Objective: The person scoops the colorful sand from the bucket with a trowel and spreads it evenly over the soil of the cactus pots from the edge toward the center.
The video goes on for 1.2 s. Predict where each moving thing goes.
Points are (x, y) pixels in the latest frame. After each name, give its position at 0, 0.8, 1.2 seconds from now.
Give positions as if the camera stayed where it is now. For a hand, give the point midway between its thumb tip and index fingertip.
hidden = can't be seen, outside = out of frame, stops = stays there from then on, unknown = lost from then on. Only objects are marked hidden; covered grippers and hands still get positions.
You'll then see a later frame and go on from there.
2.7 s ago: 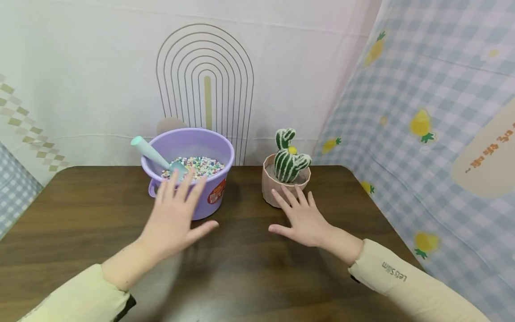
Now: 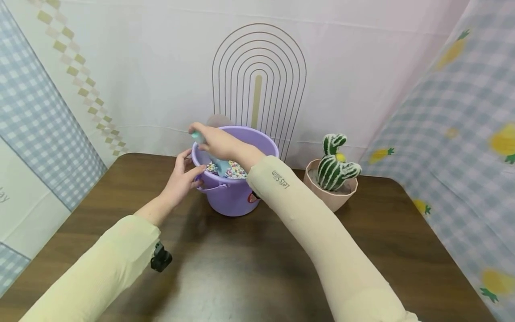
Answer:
light blue trowel: (212, 155) (232, 149) (256, 133)
right hand: (195, 140) (232, 134) (257, 120)

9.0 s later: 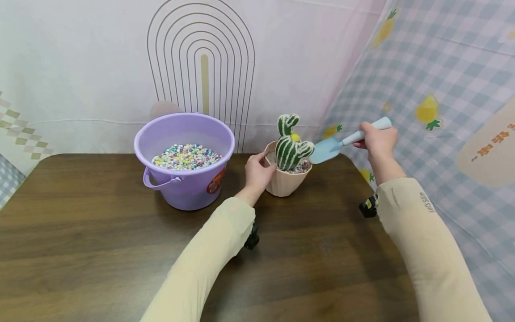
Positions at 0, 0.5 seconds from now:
light blue trowel: (348, 140) (369, 133)
right hand: (367, 127) (394, 121)

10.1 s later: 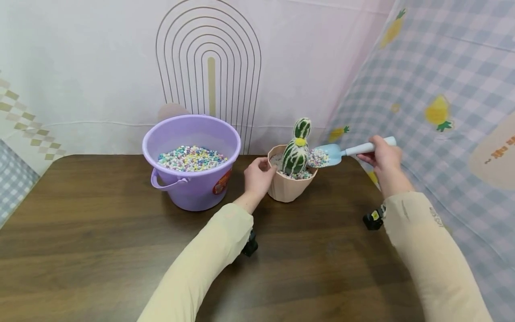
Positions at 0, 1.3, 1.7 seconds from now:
light blue trowel: (350, 151) (356, 139) (370, 120)
right hand: (373, 141) (379, 124) (398, 106)

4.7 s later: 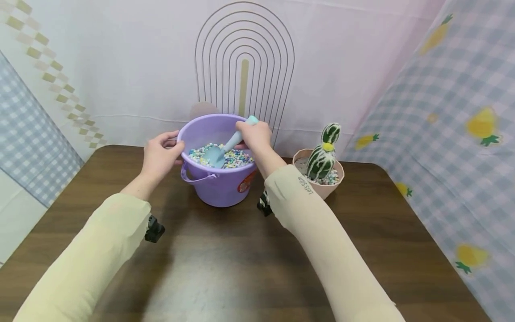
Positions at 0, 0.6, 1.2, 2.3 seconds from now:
light blue trowel: (229, 145) (225, 138) (231, 130) (259, 122)
right hand: (244, 130) (247, 123) (256, 119) (287, 113)

